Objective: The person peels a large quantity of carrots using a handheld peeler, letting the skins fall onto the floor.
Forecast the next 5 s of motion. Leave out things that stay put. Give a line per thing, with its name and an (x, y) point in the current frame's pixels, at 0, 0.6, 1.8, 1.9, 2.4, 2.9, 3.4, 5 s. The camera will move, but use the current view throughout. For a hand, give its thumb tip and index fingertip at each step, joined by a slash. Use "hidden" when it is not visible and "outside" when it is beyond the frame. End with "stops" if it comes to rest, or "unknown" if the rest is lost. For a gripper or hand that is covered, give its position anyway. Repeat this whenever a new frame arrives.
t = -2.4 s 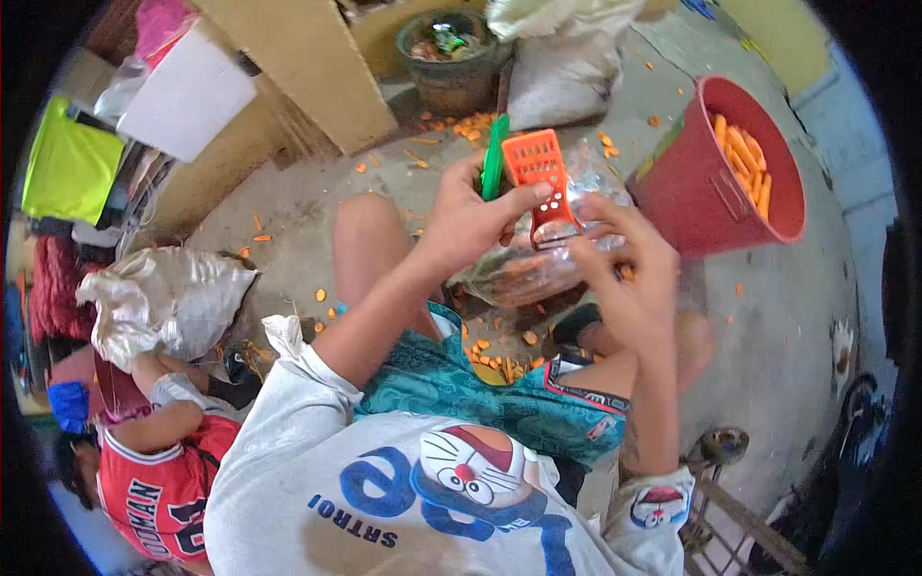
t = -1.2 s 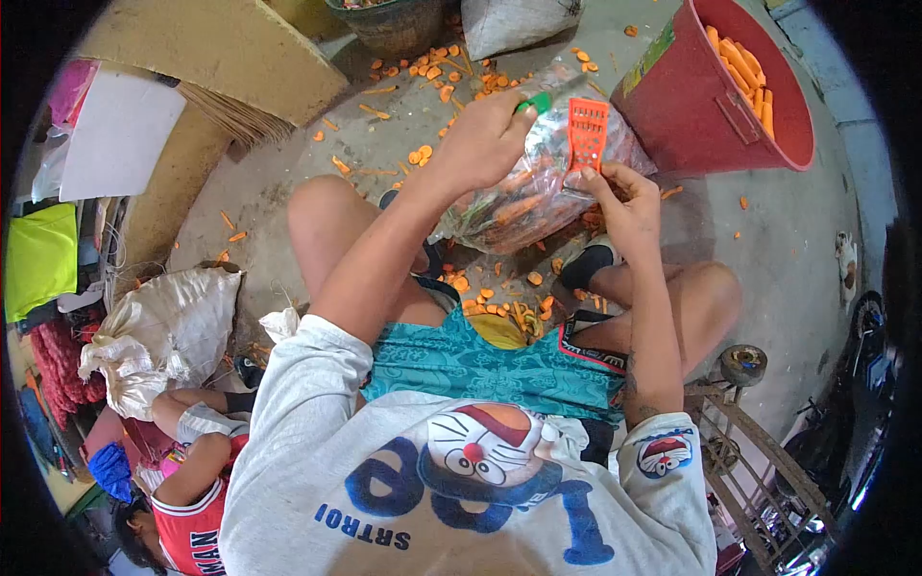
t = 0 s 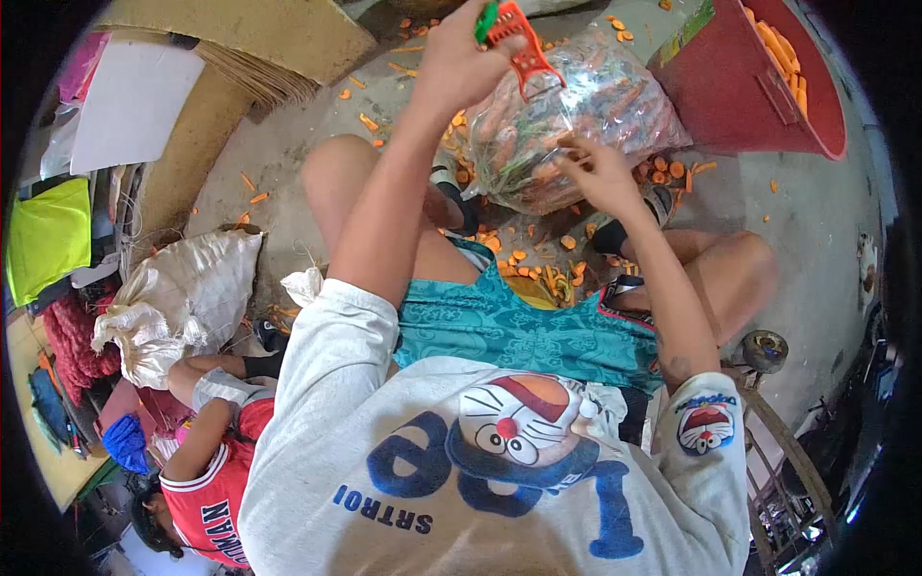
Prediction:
orange plastic peeler: (524, 50) (515, 126) (509, 102) (490, 70) (447, 20) outside outside (461, 131)
green-handled knife: (488, 17) (518, 75) (508, 67) (476, 38) (411, 12) (402, 2) outside (483, 120)
clear plastic bag of carrots: (573, 122) (573, 122) (573, 122) (573, 122) (569, 97) (554, 76) (654, 50) (661, 47)
left hand: (520, 27)/(507, 20) (501, 96)/(492, 84) (495, 85)/(490, 74) (477, 54)/(465, 47) (426, 24)/(416, 29) (417, 16)/(407, 16) outside (689, 56)/(671, 10)
right hand: (555, 164)/(561, 148) (524, 163)/(534, 152) (501, 199)/(495, 198) (496, 201)/(494, 208) (484, 167)/(474, 170) (492, 177)/(488, 196) (746, 33)/(754, 51) (724, 36)/(721, 38)

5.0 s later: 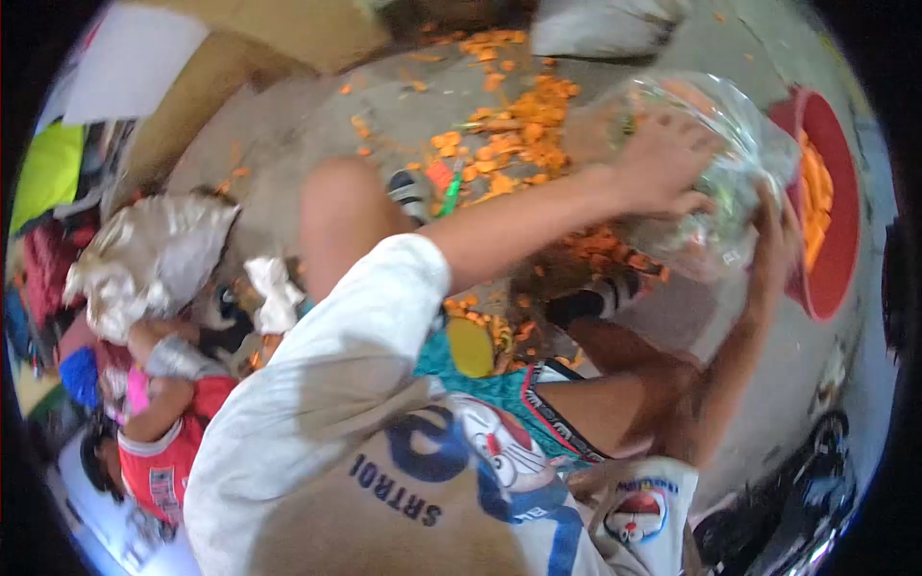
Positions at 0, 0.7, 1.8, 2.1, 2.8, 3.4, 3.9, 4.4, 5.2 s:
orange plastic peeler: (438, 174) (438, 174) (438, 174) (438, 174) (435, 172) (444, 171) (389, 135) (380, 161) (498, 193)
green-handled knife: (454, 187) (454, 187) (454, 187) (454, 187) (455, 172) (425, 156) (362, 146) (368, 190) (487, 168)
clear plastic bag of carrots: (684, 173) (665, 183) (663, 152) (675, 162) (667, 157) (685, 162) stops
short carrot: hidden (498, 125) (498, 125) (498, 125) (498, 125) (498, 125) (498, 125) (500, 122) (567, 214)
long carrot: hidden (354, 172) (354, 172) (354, 172) (354, 172) (354, 172) (354, 172) (342, 173) (429, 185)
left hand: (709, 205)/(717, 144) (711, 215)/(687, 218) (714, 165)/(716, 138) (714, 186)/(711, 127) (460, 195)/(452, 183) (456, 176)/(432, 167) (377, 141)/(371, 148) (367, 169)/(345, 173) (496, 183)/(484, 160)
right hand: (763, 189)/(759, 184) (748, 223)/(720, 215) (781, 147)/(771, 146) (771, 166)/(787, 170) (641, 139)/(644, 130) (616, 146)/(619, 139) (522, 147)/(525, 141) (504, 135)/(510, 116) (577, 224)/(585, 214)

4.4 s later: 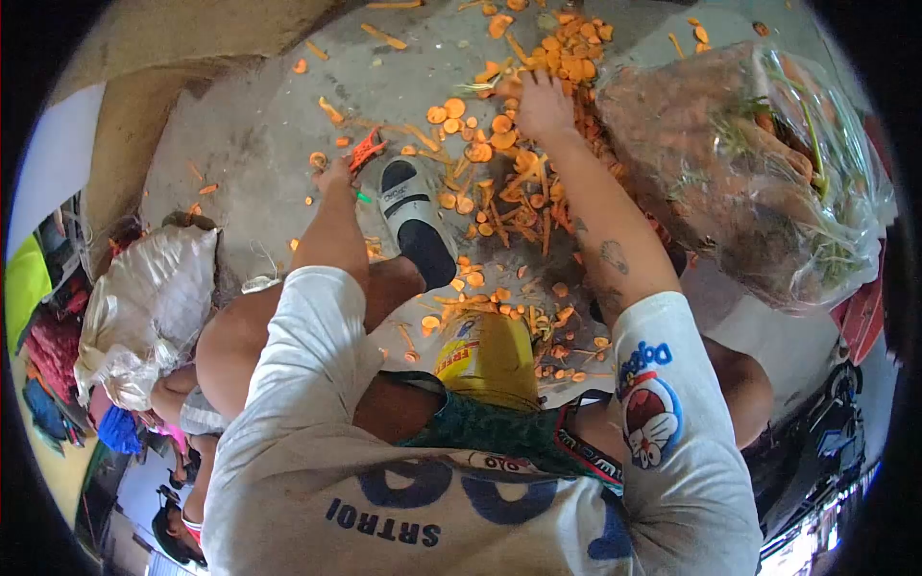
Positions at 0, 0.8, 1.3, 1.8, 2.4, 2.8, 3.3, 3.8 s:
orange plastic peeler: (364, 150) (539, 213) hidden outside outside (674, 521) outside outside
green-handled knife: (359, 194) (503, 146) hidden (775, 470) (772, 382) (772, 328) (798, 470) (760, 527)
short carrot: (516, 88) (625, 234) (763, 501) (772, 486) (817, 465) (785, 486) (751, 452) (737, 487)
long carrot: (323, 176) (439, 193) (570, 225) stops
left hand: (351, 160)/(326, 168) (524, 178)/(503, 145) unknown
right hand: (523, 106)/(526, 78) (637, 246)/(644, 227) (791, 505)/(805, 464) (777, 472)/(780, 456) (812, 466)/(819, 449) (775, 483)/(801, 464) (775, 443)/(788, 409) (765, 485)/(783, 448)

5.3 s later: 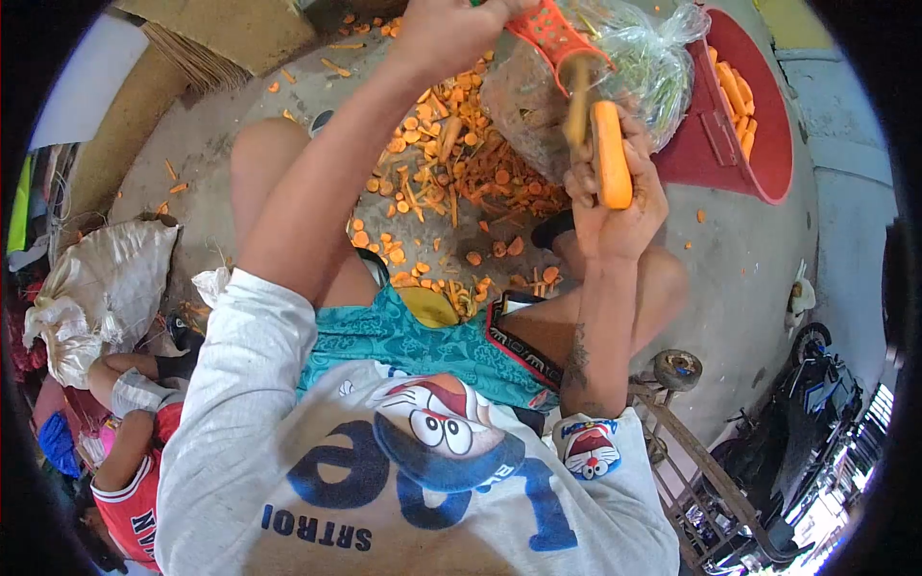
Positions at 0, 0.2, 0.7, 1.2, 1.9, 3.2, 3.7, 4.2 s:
orange plastic peeler: (558, 40) (599, 136) (560, 39) (583, 101) (566, 56) (581, 95) (568, 126) (557, 127)
green-handled knife: (477, 3) (566, 56) (476, 5) (525, 29) (485, 1) (521, 29) (594, 131) (578, 104)
short carrot: (611, 154) (620, 185) (614, 161) (621, 156) (618, 155) (621, 169) (611, 156) (622, 131)
left hand: outside (602, 103)/(595, 86) outside/(526, 0) (577, 73)/(567, 58) (554, 27)/(540, 18) (577, 70)/(571, 54) (545, 137)/(553, 106) (533, 112)/(541, 84)
right hand: (635, 150)/(608, 112) (640, 136)/(616, 105) (642, 156)/(613, 120) (644, 147)/(616, 113) (645, 151)/(612, 109) (653, 151)/(624, 117) (632, 145)/(617, 125) (630, 143)/(636, 116)

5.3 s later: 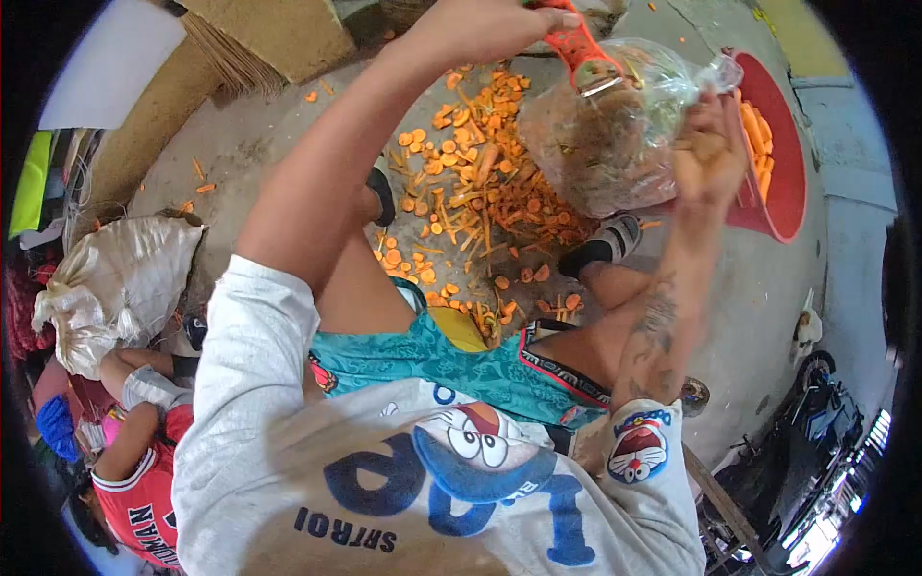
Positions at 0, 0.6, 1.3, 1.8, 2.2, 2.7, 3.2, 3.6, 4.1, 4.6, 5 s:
orange plastic peeler: (579, 48) (445, 8) outside (601, 96) (583, 161) (644, 148) (649, 132) (661, 166) (666, 178) (647, 110) (641, 103)
green-handled knife: (533, 4) outside outside (614, 79) (623, 106) (621, 70) (613, 56) (635, 83) (642, 90) (586, 47) (586, 50)
long carrot: (486, 163) (491, 153) (488, 150) (651, 108) (666, 149) (649, 199) (665, 201) (665, 214) (669, 230) (667, 200) (665, 199)
left hand: (573, 15)/outside outside outside (582, 86)/(585, 53) (593, 124)/(601, 97) (655, 135)/(639, 117) (655, 121)/(645, 103) (673, 152)/(665, 124) (675, 165)/(668, 137) (652, 77)/(631, 61) (645, 74)/(619, 69)
right hand: (729, 112)/(711, 90) (480, 148)/(494, 163) (486, 151)/(494, 148) (651, 123)/(644, 118) (662, 160)/(656, 158) (669, 171)/(646, 150) (684, 185)/(658, 157) (685, 191)/(662, 162) (686, 199)/(660, 170) (687, 196)/(658, 163) (683, 197)/(651, 162)

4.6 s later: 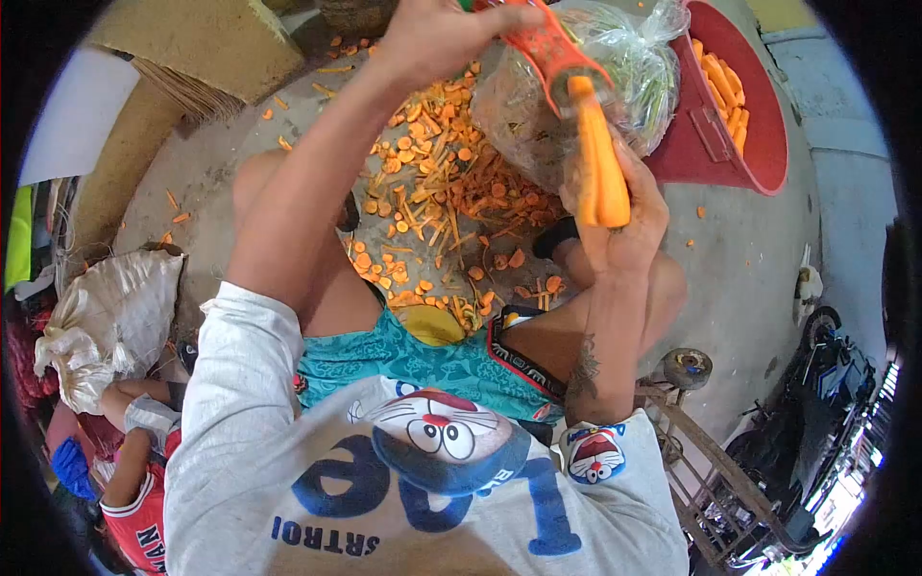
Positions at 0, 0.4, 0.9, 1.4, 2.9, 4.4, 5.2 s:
orange plastic peeler: (555, 55) (554, 51) (574, 84) (527, 23) (582, 131) (512, 61) (568, 112)
green-handled knife: (467, 4) (478, 9) (506, 20) (455, 55) (519, 51) (483, 21) (582, 133)
long carrot: (602, 154) (599, 152) (605, 175) (602, 154) (612, 192) (597, 154) (604, 146)
left hand: (549, 16)/(526, 7) (549, 18)/(522, 22) (592, 82)/(578, 57) outside (590, 120)/(578, 86) (513, 35)/(500, 16) (529, 138)/(546, 102)
right hand: (628, 147)/(590, 116) (624, 148)/(583, 116) (633, 150)/(594, 130) (631, 149)/(587, 127) (637, 151)/(600, 123) (628, 150)/(583, 119) (598, 139)/(596, 134)

